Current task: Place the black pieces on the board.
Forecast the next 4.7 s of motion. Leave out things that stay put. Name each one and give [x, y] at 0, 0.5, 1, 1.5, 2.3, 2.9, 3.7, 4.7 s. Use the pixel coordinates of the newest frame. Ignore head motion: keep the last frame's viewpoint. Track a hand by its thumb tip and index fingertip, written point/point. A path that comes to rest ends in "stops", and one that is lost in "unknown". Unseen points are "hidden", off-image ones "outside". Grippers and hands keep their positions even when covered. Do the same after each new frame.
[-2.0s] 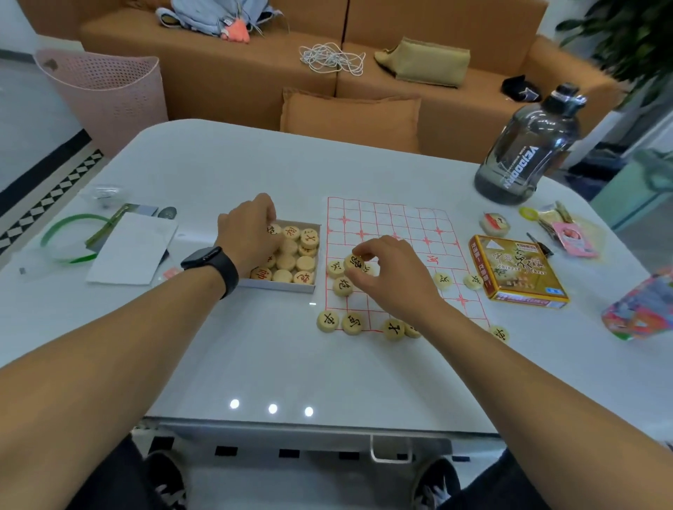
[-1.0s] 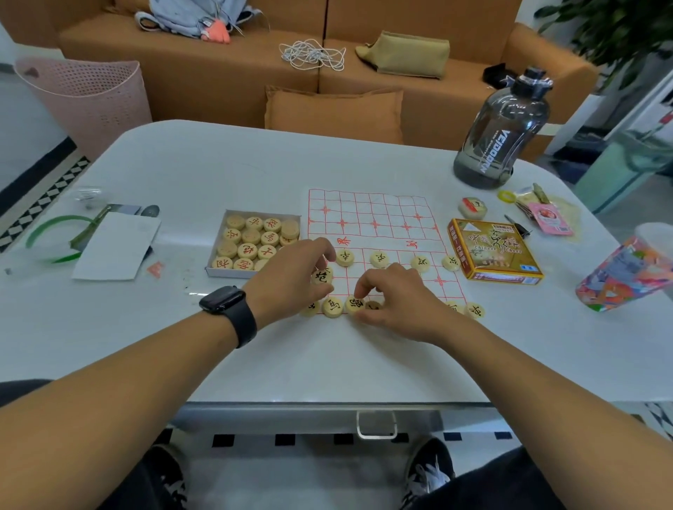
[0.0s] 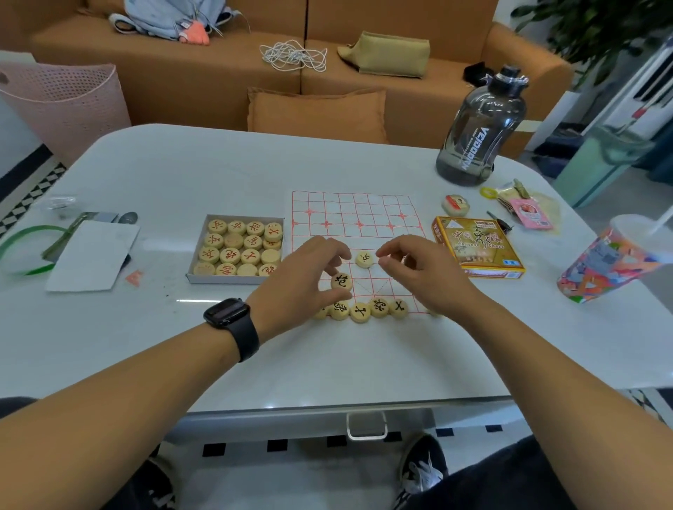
round wooden chess piece with black character: [342, 282] [349, 288] [414, 263] [426, 277] [422, 274] stops
left hand: [351, 292]/[349, 257] [355, 299]/[358, 258] [358, 284]/[350, 244] [357, 283]/[355, 265] [227, 258]/[226, 241] [206, 249]/[214, 237] [233, 243]/[243, 233] [238, 247]/[247, 240]
right hand: [383, 257]/[377, 254] [355, 298]/[350, 278] [409, 269]/[419, 256] [424, 281]/[435, 268] [278, 245]/[276, 235] [233, 244]/[242, 233] [270, 252]/[283, 251] [284, 245]/[279, 245]

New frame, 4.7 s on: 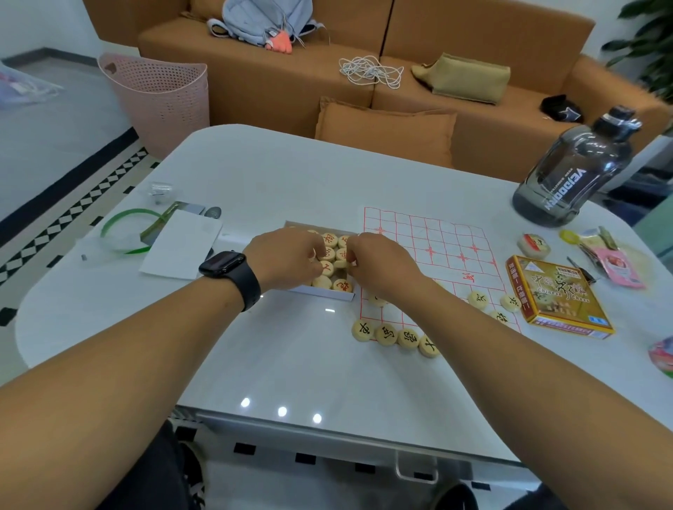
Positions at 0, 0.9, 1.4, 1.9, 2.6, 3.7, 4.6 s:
left hand: [319, 259]/[325, 252] [315, 261]/[325, 251] [284, 253]/[299, 247] [293, 259]/[305, 252] [294, 258]/[305, 250] [290, 255]/[310, 246] [344, 284]/[377, 283]
right hand: [358, 263]/[353, 262] [348, 262]/[339, 265] [320, 286]/[339, 287] [318, 287]/[341, 288] [337, 274]/[324, 278] [308, 286]/[323, 280] [421, 300]/[431, 286]

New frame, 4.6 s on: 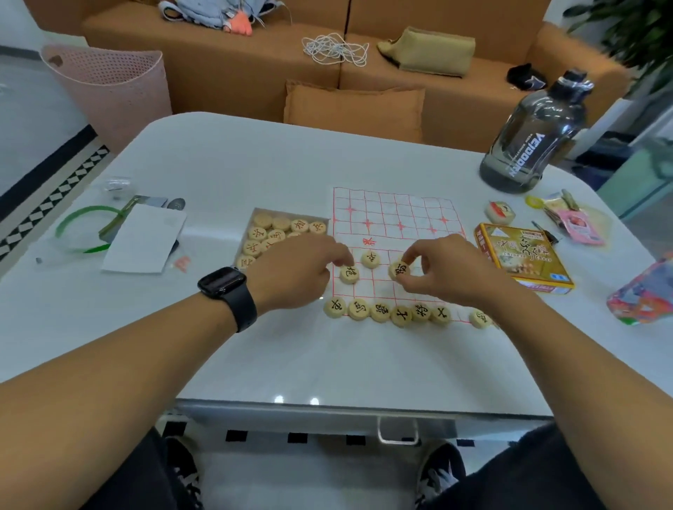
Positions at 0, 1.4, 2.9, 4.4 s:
round wooden chess piece with black character: [399, 270] [466, 316] stops
left hand: [315, 263]/[349, 260] [364, 284]/[379, 281] [441, 225]/[420, 224] outside
right hand: [392, 273]/[402, 260] [457, 321]/[458, 297] [425, 232]/[442, 222] outside

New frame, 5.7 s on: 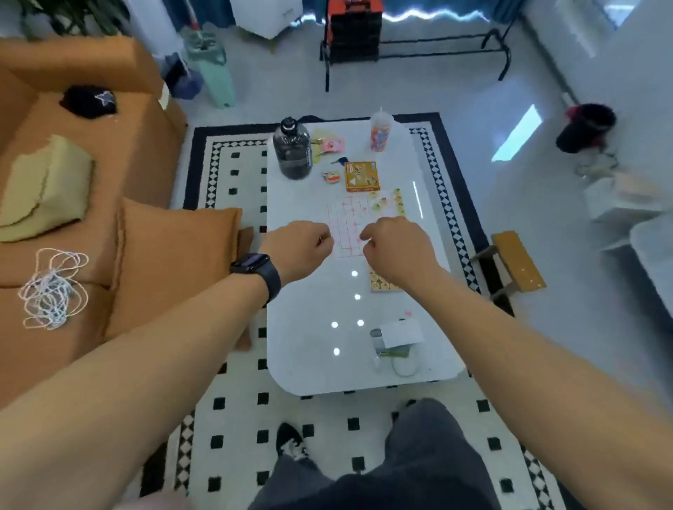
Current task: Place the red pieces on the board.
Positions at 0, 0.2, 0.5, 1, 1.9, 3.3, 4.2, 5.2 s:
shallow white box of chess pieces: [384, 281] [384, 281] [384, 281] [384, 281] [384, 281] [384, 281] [384, 281] [361, 257]
left hand: [326, 235]/[320, 247] [324, 228]/[316, 241] [349, 213]/[340, 225] [359, 190]/[350, 197] [349, 176]/[343, 179] [346, 218]/[345, 220] [333, 225]/[334, 224] [324, 226]/[323, 226]
right hand: [373, 236]/[361, 229] [370, 246]/[363, 234] [381, 245]/[381, 234] [385, 205]/[390, 204] [354, 196]/[362, 207] [358, 233]/[355, 241] [352, 239]/[354, 243] [359, 263]/[367, 264]

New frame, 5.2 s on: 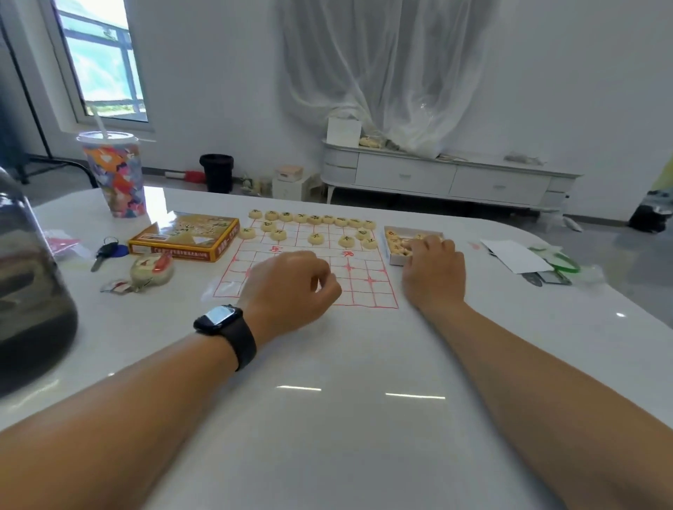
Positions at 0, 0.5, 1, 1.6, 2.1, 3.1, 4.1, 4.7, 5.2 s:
shallow white box of chess pieces: [408, 245] [413, 265] [418, 287] [453, 292] stops
round wooden chess piece with red character: hidden hidden hidden hidden [377, 273] hidden hidden hidden [396, 301]
round wooden chess piece with red character: hidden hidden hidden hidden hidden hidden hidden [445, 274] [383, 267]
round wooden chess piece with red character: hidden hidden hidden hidden hidden hidden hidden [462, 278] [412, 263]
left hand: [334, 274]/[324, 289] [366, 288]/[368, 273] [418, 310]/[417, 292] [356, 293]/[362, 282] [300, 290]/[311, 276] [439, 274]/[432, 272] [453, 285]/[429, 282] [452, 275]/[443, 267] [395, 279]/[393, 260]
right hand: [416, 255]/[415, 248] [419, 272]/[420, 285] [427, 280]/[417, 279] [417, 286]/[433, 289] [368, 273]/[380, 266] [452, 285]/[450, 277] [458, 279]/[459, 268] [456, 273]/[460, 263] [410, 264]/[414, 252]

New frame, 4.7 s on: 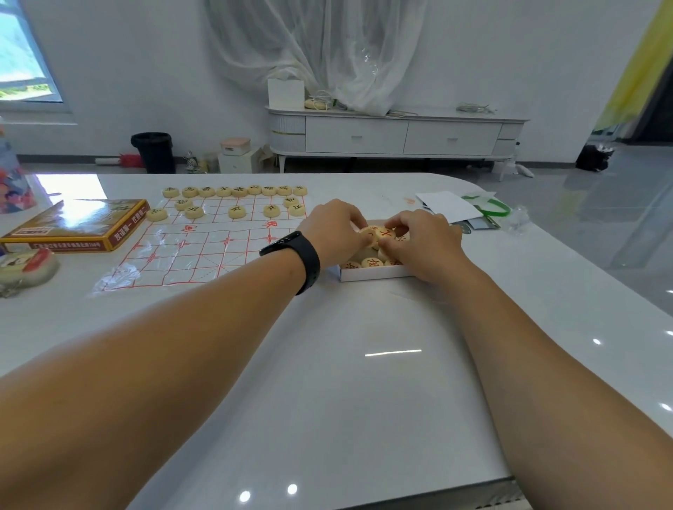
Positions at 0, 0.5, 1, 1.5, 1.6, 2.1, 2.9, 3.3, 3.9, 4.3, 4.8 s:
round wooden chess piece with red character: [369, 233] [295, 235] [152, 275] [155, 269] [155, 268] [156, 271] [188, 287] [199, 296] [213, 274] [203, 263] [218, 271]
round wooden chess piece with red character: [387, 236] [326, 226] [230, 230] [248, 258] [257, 258] [232, 275] [227, 279] stops
left hand: [374, 233]/[368, 226] [309, 246]/[306, 225] [165, 285]/[161, 261] [163, 276]/[161, 248] [165, 272]/[161, 246] [165, 272]/[152, 240] [192, 300]/[176, 252] [186, 298]/[174, 225] [224, 270]/[215, 225] [213, 276]/[197, 229] [220, 283]/[208, 226]
right hand: [380, 231]/[386, 220] [324, 228]/[329, 214] [231, 236]/[240, 218] [246, 261]/[255, 248] [255, 262]/[264, 249] [230, 275]/[241, 264] [204, 295]/[200, 262] [211, 296]/[211, 280] [239, 268]/[237, 250] [232, 270]/[230, 245] [217, 285]/[216, 253]

